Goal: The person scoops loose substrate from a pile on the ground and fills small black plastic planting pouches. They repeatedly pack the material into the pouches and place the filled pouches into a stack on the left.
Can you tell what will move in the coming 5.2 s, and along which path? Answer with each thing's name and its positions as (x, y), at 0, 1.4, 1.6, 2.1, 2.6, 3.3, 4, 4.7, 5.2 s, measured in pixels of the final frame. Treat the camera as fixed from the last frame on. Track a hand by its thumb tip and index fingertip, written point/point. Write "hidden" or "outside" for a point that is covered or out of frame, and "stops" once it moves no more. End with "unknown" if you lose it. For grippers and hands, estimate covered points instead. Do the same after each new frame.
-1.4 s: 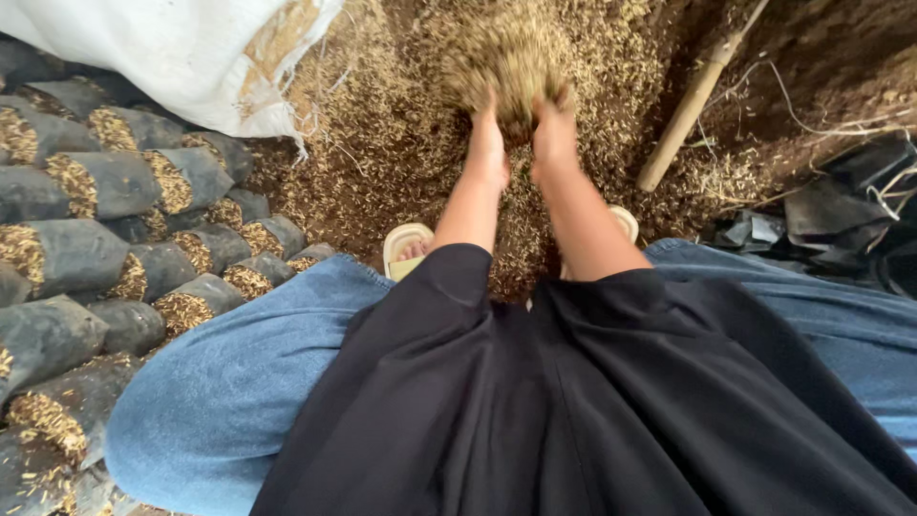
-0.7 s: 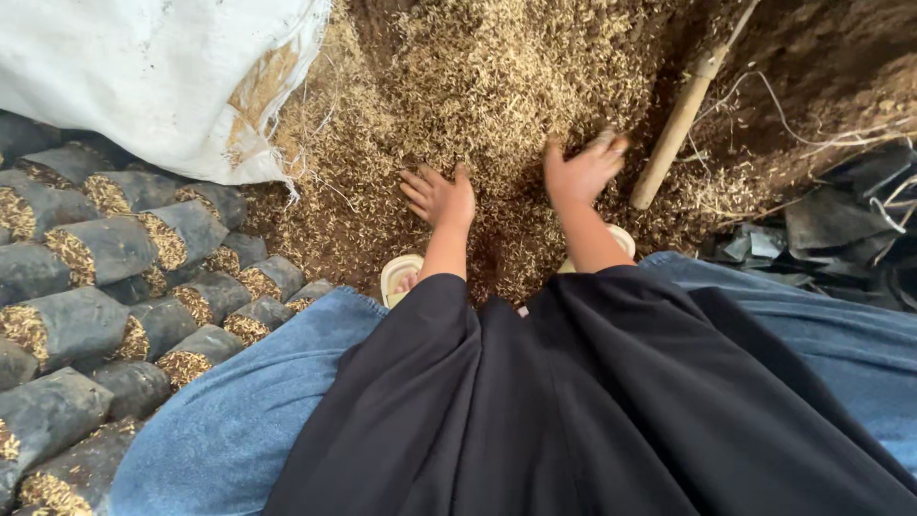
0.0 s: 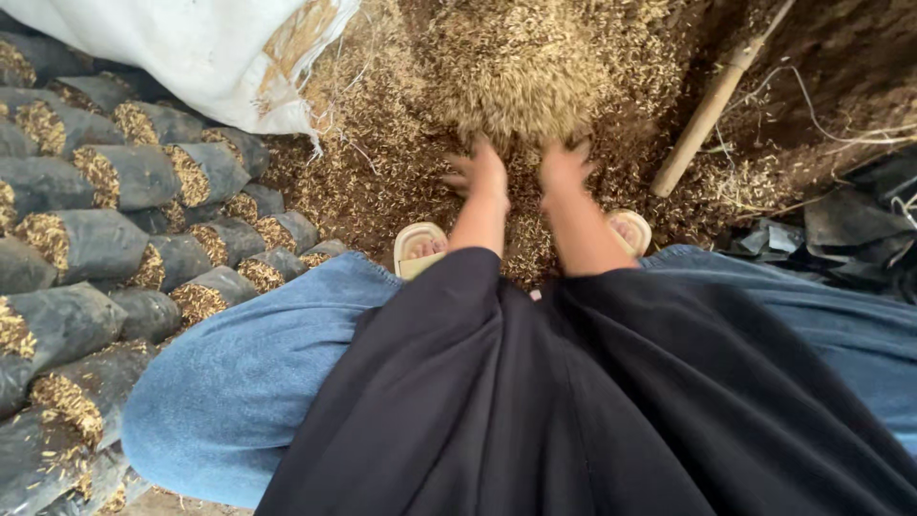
pile of soil and rice husk substrate: (519, 83) (524, 62) (532, 64) (529, 49) (520, 53) (521, 51) (531, 44) (519, 58) (495, 48)
left hand: (485, 128)/(448, 151) (499, 95)/(488, 97) (479, 55)/(486, 57) (513, 88)/(478, 78) (461, 63)/(459, 58) (469, 23)/(434, 14) (501, 18)/(494, 11) (493, 65)/(462, 32) (440, 40)/(429, 23)
right hand: (561, 140)/(585, 147) (551, 56)/(552, 74) (582, 23)/(590, 39) (531, 88)/(577, 68) (515, 117)/(535, 110) outside (561, 24)/outside (539, 25)/(532, 11) (470, 43)/(478, 16)

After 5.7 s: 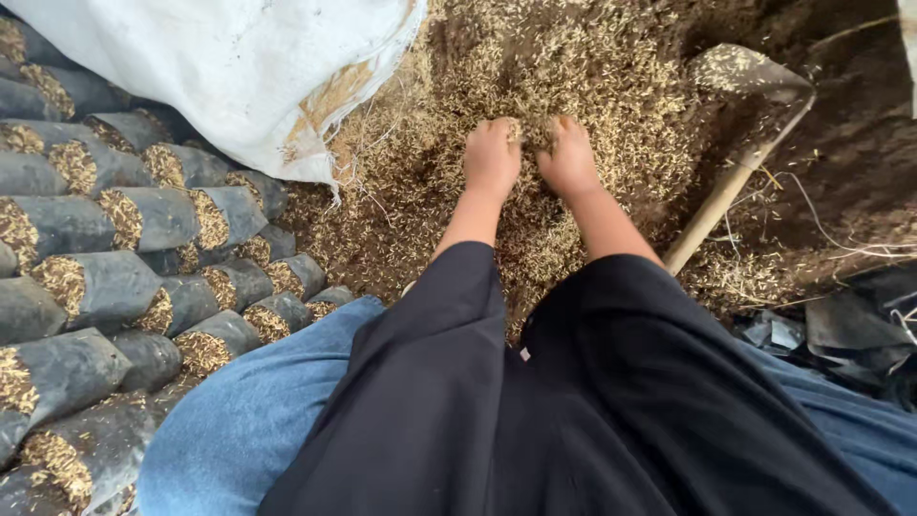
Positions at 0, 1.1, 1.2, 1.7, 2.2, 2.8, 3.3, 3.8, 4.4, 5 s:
pile of soil and rice husk substrate: (545, 115) (549, 132) (560, 137) (640, 157) (686, 136) stops
left hand: (521, 139)/(510, 126) (521, 178)/(511, 144) (519, 163)/(511, 134) (621, 123)/(597, 117) (741, 122)/(726, 96) outside outside outside outside (887, 79)/(863, 38)
right hand: (540, 150)/(542, 120) (563, 176)/(555, 135) (593, 160)/(587, 122) (632, 133)/(660, 114) unknown

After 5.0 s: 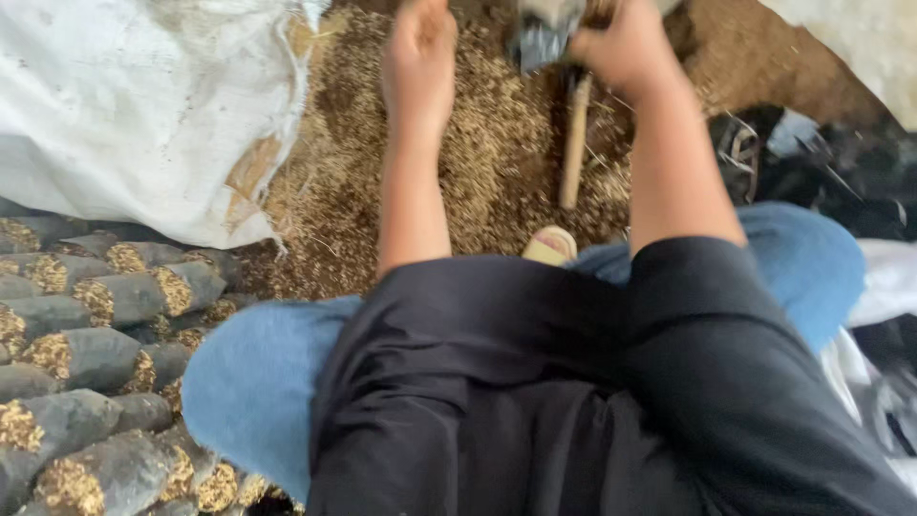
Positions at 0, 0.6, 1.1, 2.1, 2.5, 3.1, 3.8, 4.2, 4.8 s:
small black plastic planting pouch: hidden (551, 97) (486, 110) (453, 169) (414, 143) (414, 156) (442, 135) (437, 157) (448, 149)
bunch of empty grey-black plastic pouches: (546, 34) (444, 102) stops
left hand: (457, 18)/(447, 4) (411, 112)/(413, 105) (429, 131)/(430, 126) (430, 169)/(430, 165) (402, 156)/(403, 158) (395, 155)/(394, 150) (420, 156)/(408, 152) (410, 151)/(409, 151) (420, 150)/(419, 151)
right hand: (552, 55)/(558, 32) (559, 115)/(556, 93) (507, 95)/(509, 105) (471, 149)/(463, 156) (425, 148)/(438, 140) (435, 131)/(429, 125) (458, 121)/(453, 120) (442, 132)/(452, 137) (437, 125)/(442, 131)

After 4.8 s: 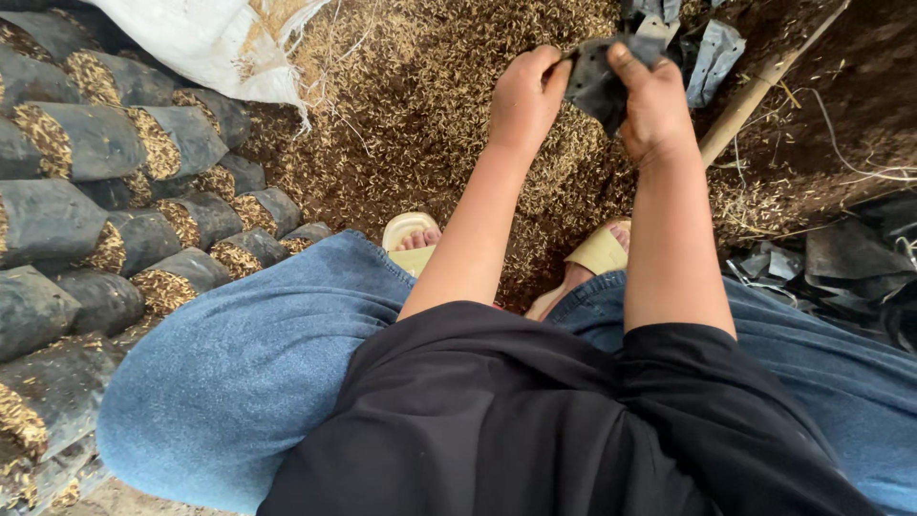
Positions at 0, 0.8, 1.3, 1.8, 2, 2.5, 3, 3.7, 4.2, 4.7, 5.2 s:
small black plastic planting pouch: (602, 80) (622, 77) (587, 101) (597, 86) (603, 86) (622, 86) (640, 51) (516, 39) (478, 36) stops
pile of soil and rice husk substrate: (480, 75) (480, 75) (480, 75) (480, 75) (480, 75) (480, 75) (480, 75) (552, 86) (536, 81) (545, 76) (551, 49)
left hand: (563, 63)/(560, 63) (577, 100)/(583, 93) (573, 60)/(556, 82) (566, 54)/(558, 58) (573, 59)/(566, 57) (602, 76)/(596, 61) (632, 84)/(623, 18) outside/(469, 10) (447, 12)/outside (449, 7)/outside (449, 20)/(446, 7)
right hand: (615, 45)/(608, 52) (664, 38)/(629, 41) (543, 152)/(555, 119) (628, 72)/(615, 72) (644, 68)/(626, 67) (735, 38)/(633, 41) (698, 13)/(612, 17) (495, 177)/(475, 150) (502, 115)/(497, 88) (475, 185)/(450, 156) (501, 152)/(486, 118)

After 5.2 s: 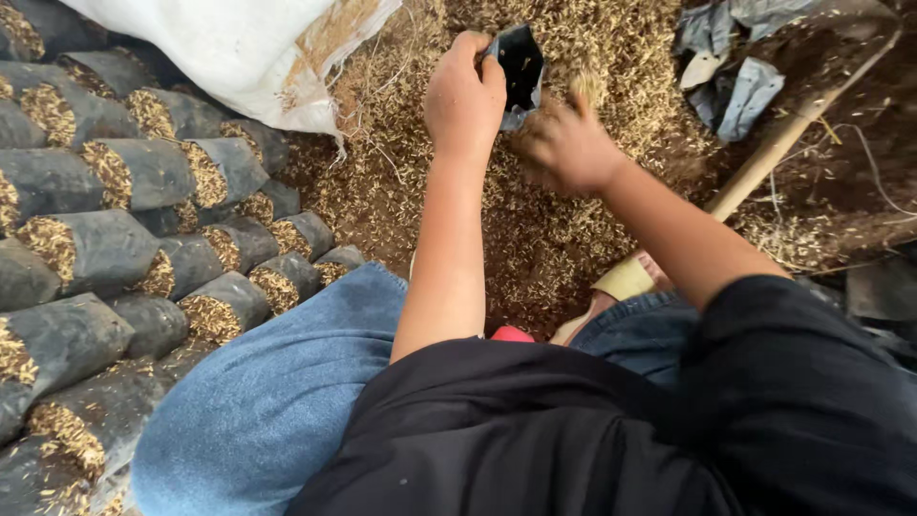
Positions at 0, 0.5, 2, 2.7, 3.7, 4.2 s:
small black plastic planting pouch: (516, 75) (518, 74) (543, 137) (544, 145) (529, 161) (544, 155)
pile of soil and rice husk substrate: (587, 83) (588, 80) (551, 59) (558, 69) stops
left hand: (487, 60)/(484, 47) (489, 57)/(487, 46) (527, 127)/(521, 119) (516, 129)/(511, 125) (520, 156)/(507, 153) (520, 158)/(511, 162)
right hand: (533, 181)/(518, 148) (553, 155)/(520, 145) (578, 81)/(579, 64) (575, 133)/(574, 114) (548, 150)/(541, 114) (551, 210)/(547, 195)

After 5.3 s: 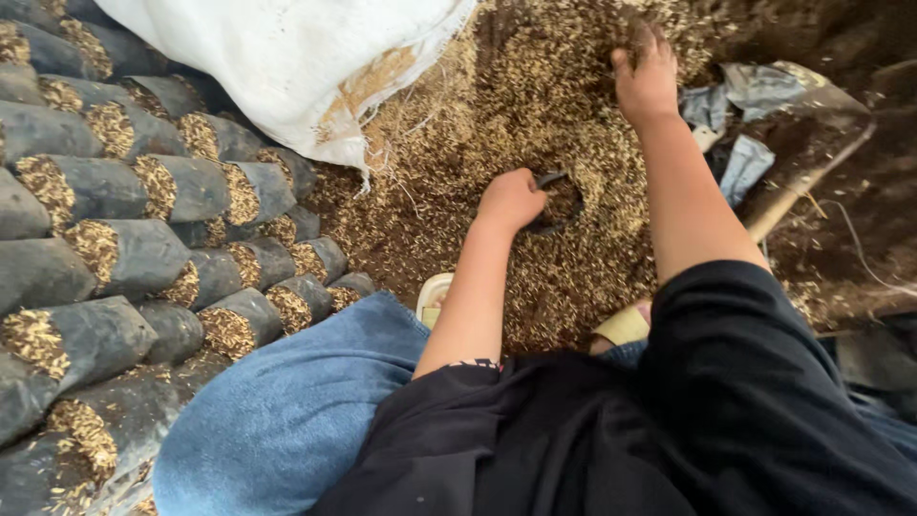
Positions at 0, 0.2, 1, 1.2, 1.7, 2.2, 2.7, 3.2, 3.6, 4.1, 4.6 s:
small black plastic planting pouch: (555, 201) (556, 206) (562, 204) (559, 209) (557, 205) (558, 203) (568, 214) (556, 224) (565, 218) (573, 221) (563, 210)
pile of soil and rice husk substrate: (566, 115) (558, 117) (582, 130) stops
left hand: (540, 196)/(530, 191) (543, 202)/(533, 197) (544, 200)/(537, 196) (543, 199)/(540, 200) (549, 222)/(544, 221) (543, 204)/(541, 202) (553, 205)/(550, 202) (549, 213)/(548, 201) (551, 228)/(548, 226) (557, 207)/(554, 208) (556, 217)/(540, 217)
right hand: (616, 51)/(629, 18) (582, 94)/(585, 77) (587, 191)/(578, 174) (587, 227)/(568, 203) (556, 248)/(558, 224) (577, 241)/(554, 228) (572, 230)/(593, 217) (570, 256)/(564, 221) (555, 262)/(559, 229) (570, 252)/(569, 226) (581, 219)/(579, 227)

